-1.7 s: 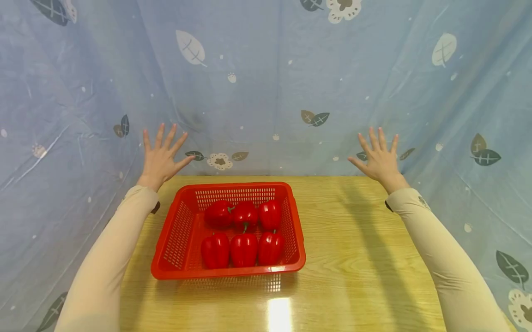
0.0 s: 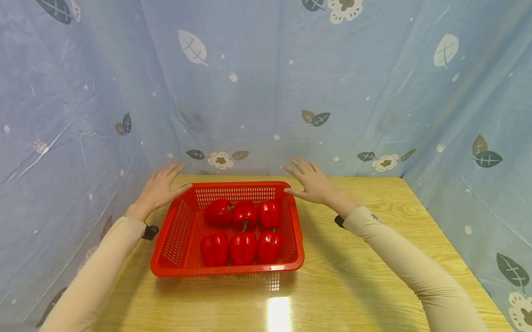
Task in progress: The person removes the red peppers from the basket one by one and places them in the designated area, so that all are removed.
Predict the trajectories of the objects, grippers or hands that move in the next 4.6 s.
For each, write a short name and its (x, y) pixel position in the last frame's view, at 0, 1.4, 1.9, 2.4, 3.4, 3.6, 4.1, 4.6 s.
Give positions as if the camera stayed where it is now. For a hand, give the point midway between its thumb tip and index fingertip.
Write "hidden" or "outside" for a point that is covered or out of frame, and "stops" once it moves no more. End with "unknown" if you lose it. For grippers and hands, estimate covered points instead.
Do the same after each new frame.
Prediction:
red bell pepper: (269, 213) (269, 213) (267, 214) (268, 214) (271, 202) (274, 198) (287, 186) (304, 183)
left hand: (187, 175) (198, 189) unknown
right hand: (286, 179) (262, 210) (263, 215) (265, 215) (268, 201) (272, 198) (286, 185) (306, 180)

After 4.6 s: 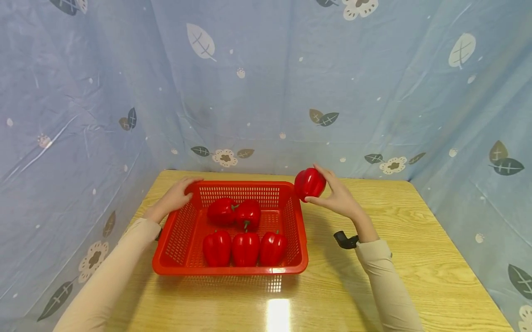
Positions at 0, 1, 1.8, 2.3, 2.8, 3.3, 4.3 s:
red bell pepper: (310, 184) (339, 199) (360, 214) (367, 215) (369, 214) stops
right hand: (312, 182) (342, 198) (362, 211) (369, 213) (369, 212) (369, 211) (341, 194)

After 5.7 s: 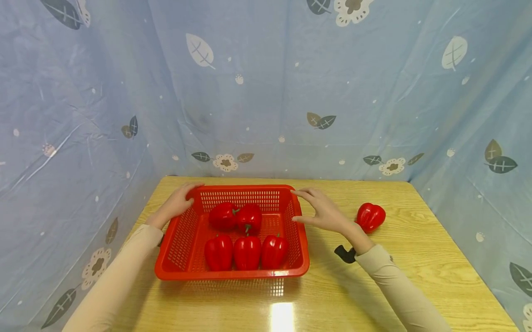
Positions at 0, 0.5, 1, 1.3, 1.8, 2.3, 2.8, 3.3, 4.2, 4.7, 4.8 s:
red bell pepper: (274, 252) (274, 252) (274, 252) (274, 252) (274, 251) (274, 251) (274, 250) (275, 245) (282, 229) (292, 218) (295, 214)
right hand: (293, 206) (279, 220) (269, 237) (268, 243) (267, 248) (268, 249) (270, 250) (271, 245) (280, 227) (293, 214) (296, 213)

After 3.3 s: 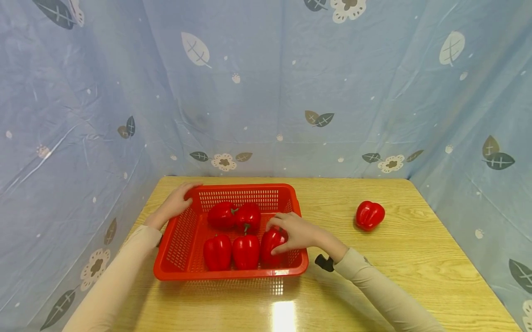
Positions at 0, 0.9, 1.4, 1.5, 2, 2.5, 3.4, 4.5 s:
red bell pepper: (274, 244) (280, 228) (290, 217) (293, 214) (308, 210) (320, 214) (338, 228) (365, 244)
right hand: (270, 245) (278, 227) (292, 214) (295, 212) (312, 209) (324, 213) (344, 225) (371, 243)

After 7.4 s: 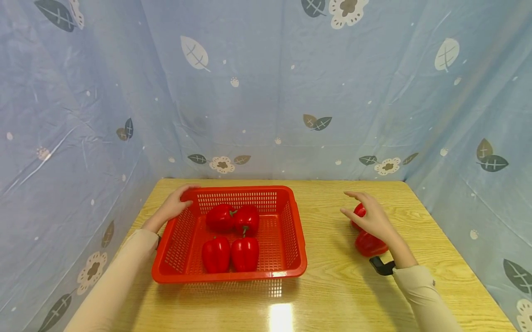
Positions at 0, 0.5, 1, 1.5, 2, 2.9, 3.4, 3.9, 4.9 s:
right hand: (346, 203) (323, 202) (303, 203) (287, 201) (274, 201) (255, 203) (250, 207) (245, 215) (245, 215)

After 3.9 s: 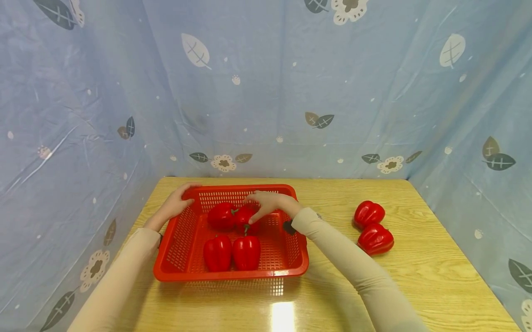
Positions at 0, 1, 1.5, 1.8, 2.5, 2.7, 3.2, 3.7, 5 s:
red bell pepper: (247, 218) (247, 215) (248, 209) (253, 203) (274, 188) (282, 185) (301, 185) (317, 187) (334, 209)
right hand: (247, 214) (246, 214) (248, 207) (252, 203) (275, 185) (283, 183) (304, 182) (321, 184) (338, 205)

